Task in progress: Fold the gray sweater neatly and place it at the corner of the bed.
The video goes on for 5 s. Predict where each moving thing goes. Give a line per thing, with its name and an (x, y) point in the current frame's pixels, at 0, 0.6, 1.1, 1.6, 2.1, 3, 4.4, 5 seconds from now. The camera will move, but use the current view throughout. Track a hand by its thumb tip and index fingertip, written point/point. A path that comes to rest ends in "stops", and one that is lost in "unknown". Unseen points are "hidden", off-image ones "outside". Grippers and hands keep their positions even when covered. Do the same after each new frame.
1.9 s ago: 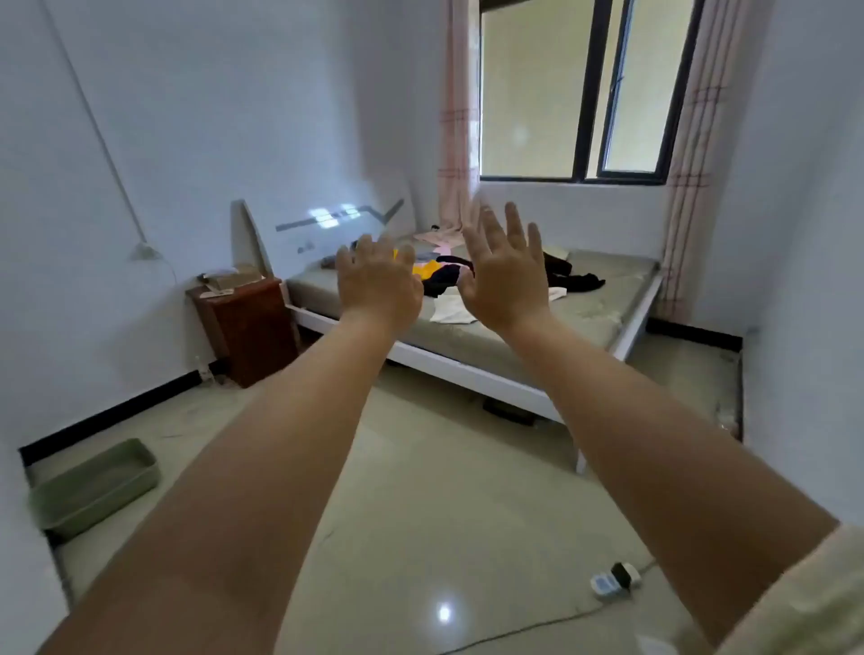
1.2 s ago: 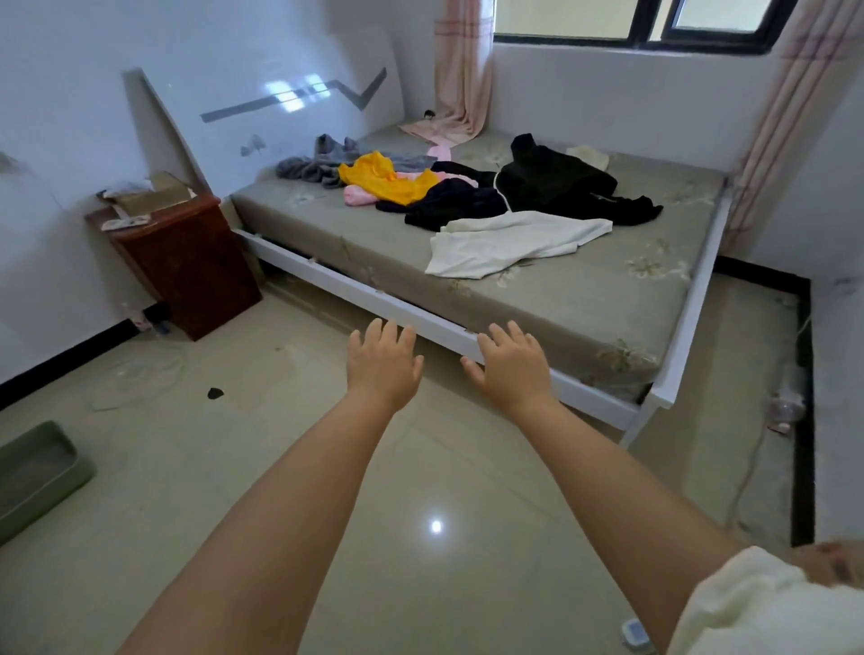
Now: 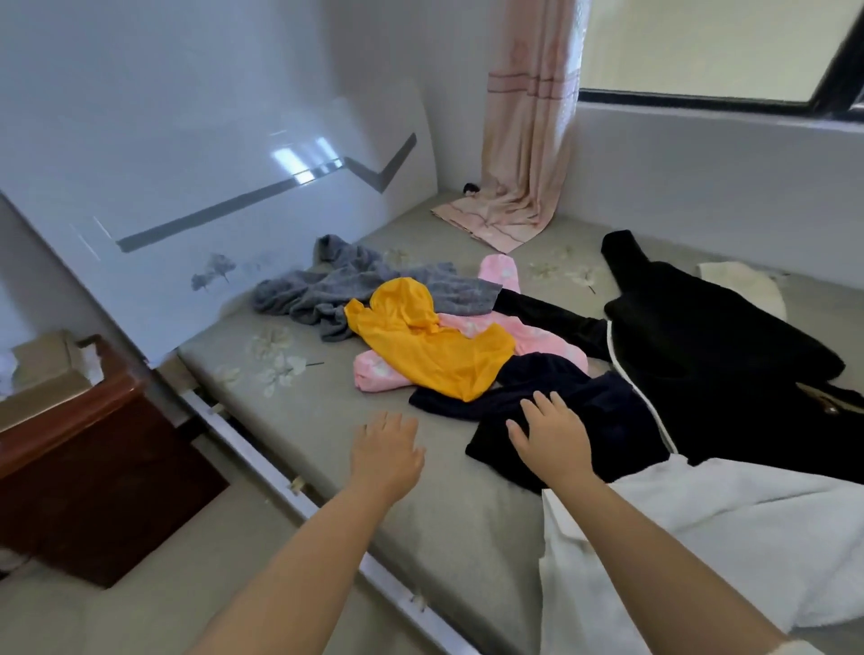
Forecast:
gray hooded zip sweater: (344, 286) (344, 286) (344, 286) (345, 287) (344, 282) (415, 380) (450, 377) (440, 420)
yellow garment: (425, 344) (425, 344) (425, 344) (425, 344) (425, 339) (490, 367) stops
left hand: (422, 440)/(411, 417) (288, 298)/(289, 287) (278, 284)/(281, 280) (275, 290)/(272, 284) (285, 272)/(284, 271) (426, 261)/(439, 246) (392, 283)/(393, 285) (440, 363)/(438, 348)
right hand: (507, 417)/(521, 395) (336, 298)/(351, 290) (320, 283)/(333, 281) (308, 297)/(313, 292) (330, 287)/(333, 291) (491, 349)/(488, 361) (561, 393)/(555, 401) (493, 432)/(508, 439)

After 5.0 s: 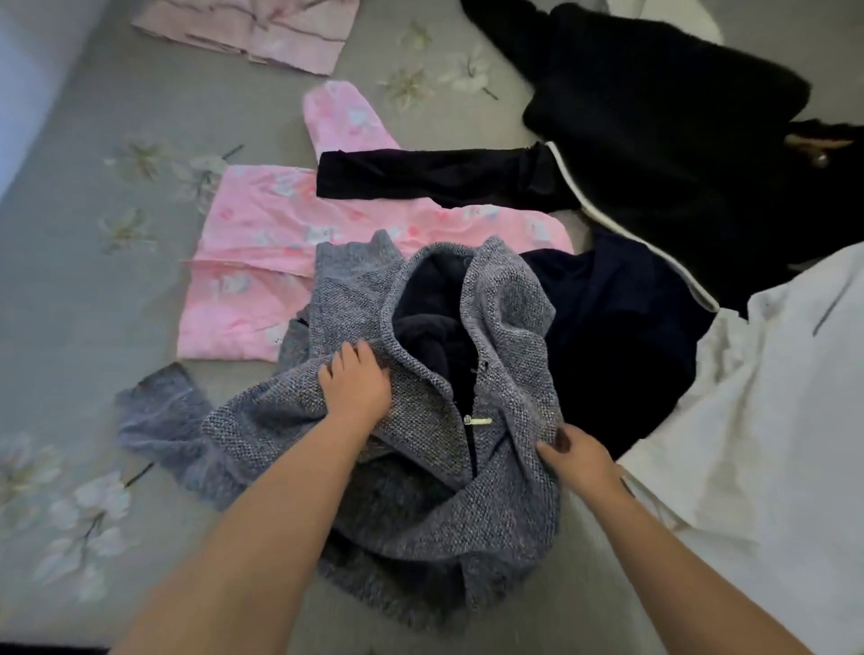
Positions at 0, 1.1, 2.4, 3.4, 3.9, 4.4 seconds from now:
gray hooded zip sweater: (419, 432) (338, 237) outside (286, 346) (284, 358) (293, 363)

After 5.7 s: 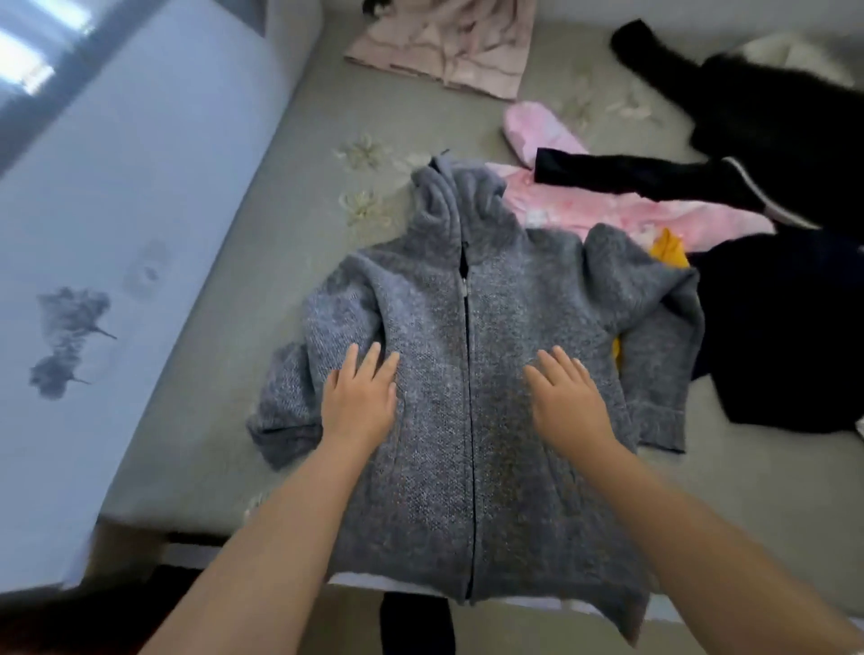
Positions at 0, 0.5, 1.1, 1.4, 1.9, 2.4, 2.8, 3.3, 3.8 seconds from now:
gray hooded zip sweater: (470, 398) (470, 398) (489, 373) (489, 378) (499, 384) (442, 348) (471, 358) (451, 325) (492, 363)
left hand: (391, 378)/(390, 345) (387, 269)/(363, 248) (395, 237)/(379, 227) (366, 265)/(343, 254) (318, 362)/(289, 360) (167, 308)/(135, 294) (210, 381)/(206, 387) (346, 212)/(352, 204) (424, 315)/(431, 297)
right hand: (537, 384)/(524, 351) (540, 263)/(547, 246) (559, 230)/(568, 230) (491, 252)/(503, 234) (370, 339)/(370, 315) (380, 342)/(378, 314) (375, 347)/(375, 319) (464, 304)/(468, 274) (506, 356)/(519, 319)

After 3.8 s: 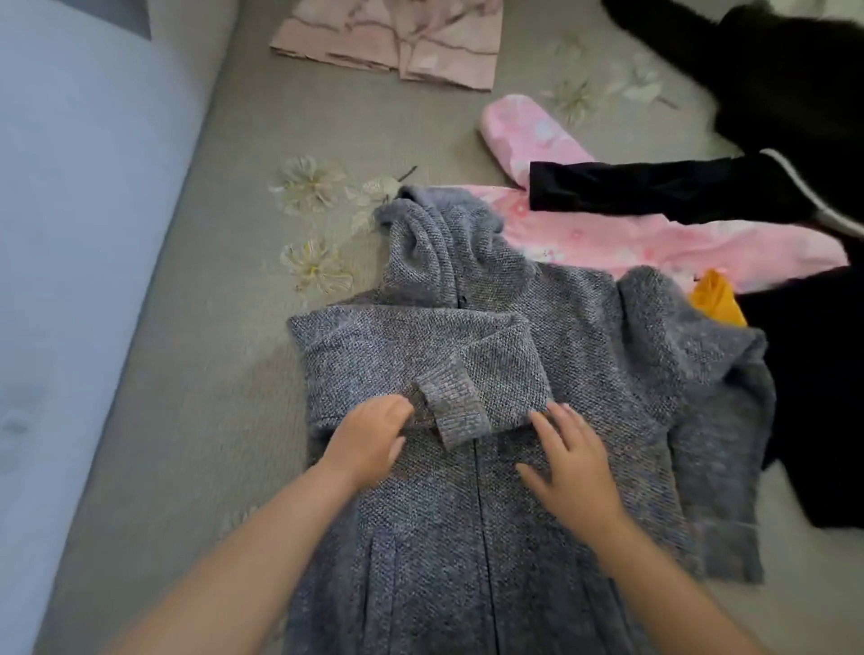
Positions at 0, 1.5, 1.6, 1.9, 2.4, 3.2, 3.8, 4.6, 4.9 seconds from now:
gray hooded zip sweater: (499, 452) (474, 432) (462, 429) (468, 429) (468, 429) (505, 426) (680, 446) (459, 438) (459, 432)
left hand: (406, 433)/(412, 399) (301, 435)/(295, 410) (281, 364)/(285, 354) (361, 355)/(341, 322) (366, 360)/(348, 328) (611, 402)/(602, 359) (624, 386)/(613, 345) (311, 430)/(280, 412) (343, 382)/(320, 384)
right hand: (523, 485)/(534, 425) (509, 394)/(512, 356) (495, 395)/(511, 356) (494, 392)/(513, 359) (495, 394)/(518, 379) (753, 453)/(753, 451) outside (483, 436)/(455, 395) (484, 411)/(466, 371)

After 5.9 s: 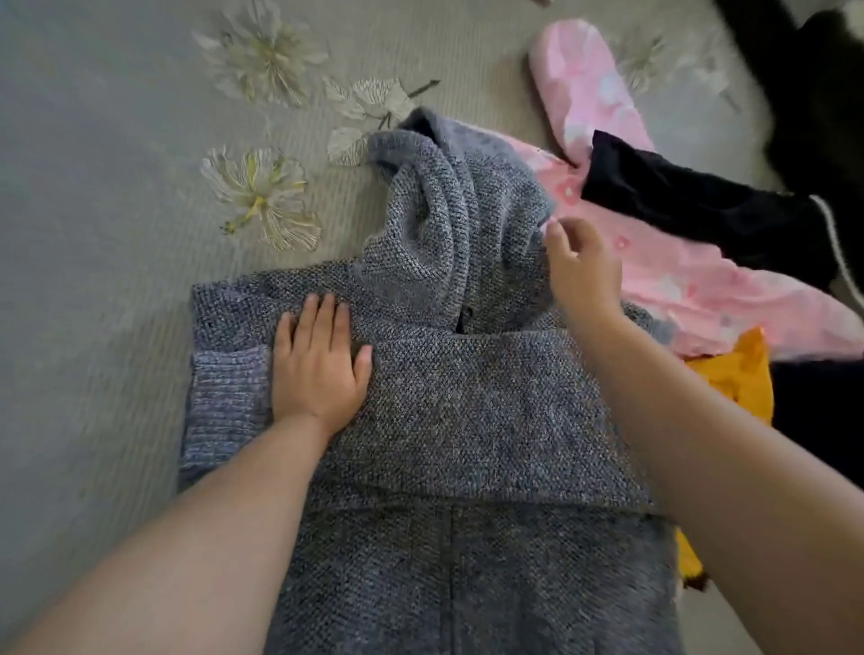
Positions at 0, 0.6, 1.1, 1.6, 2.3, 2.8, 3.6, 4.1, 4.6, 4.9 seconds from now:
gray hooded zip sweater: (456, 452) (447, 439) (453, 548) (449, 561) (461, 616) (449, 567) (437, 550) (429, 519) stops
left hand: (367, 340)/(335, 308) (364, 342)/(333, 323) (321, 345)/(329, 321) (419, 555)/(377, 564) (397, 590)/(408, 549) (403, 592)/(365, 536) (348, 594)/(332, 577) (451, 624)/(411, 546) outside outside
right hand: (552, 218)/(547, 217) (469, 184)/(470, 172) (575, 560)/(544, 569) (527, 528)/(576, 535) (586, 607)/outside (520, 598)/(529, 549) (584, 589)/(587, 549) (507, 595)/(516, 525) outside outside

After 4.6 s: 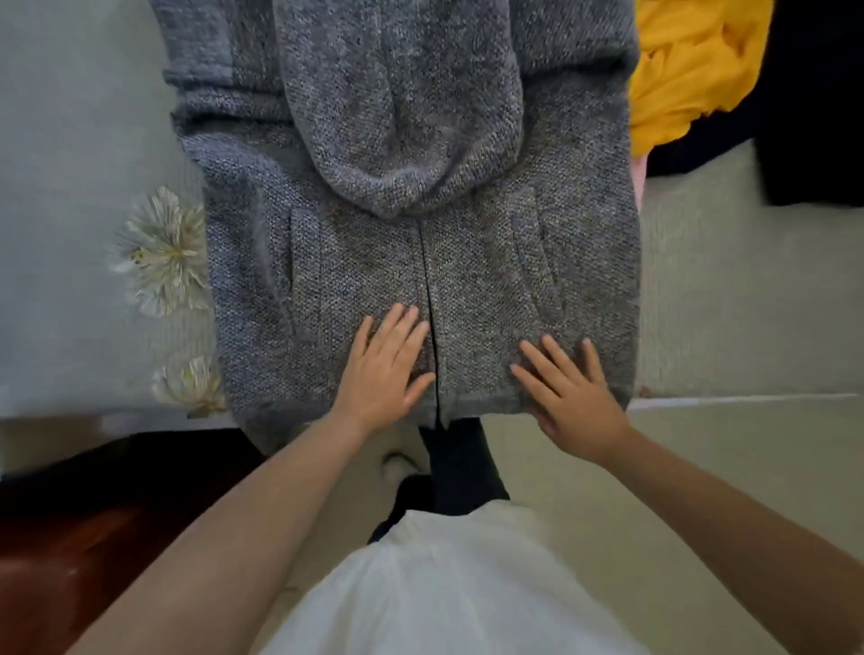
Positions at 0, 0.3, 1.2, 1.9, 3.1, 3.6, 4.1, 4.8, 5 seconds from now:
gray hooded zip sweater: (419, 189) (419, 189) (423, 232) (413, 250) (387, 53) (401, 38) (401, 38) (365, 103) (359, 193)
left hand: (420, 388)/(411, 333) (400, 420)/(392, 359) (418, 420)/(410, 368) (277, 510)/(289, 455) outside (358, 37)/outside (340, 41)/(322, 5) (202, 210)/(159, 169) (199, 288)/(122, 213)
right hand: (550, 420)/(522, 368) (590, 466)/(555, 401) (575, 408)/(547, 385) (574, 457)/(545, 406) outside (489, 9)/outside (491, 45)/(504, 19) (352, 277)/(323, 241) (419, 348)/(410, 352)

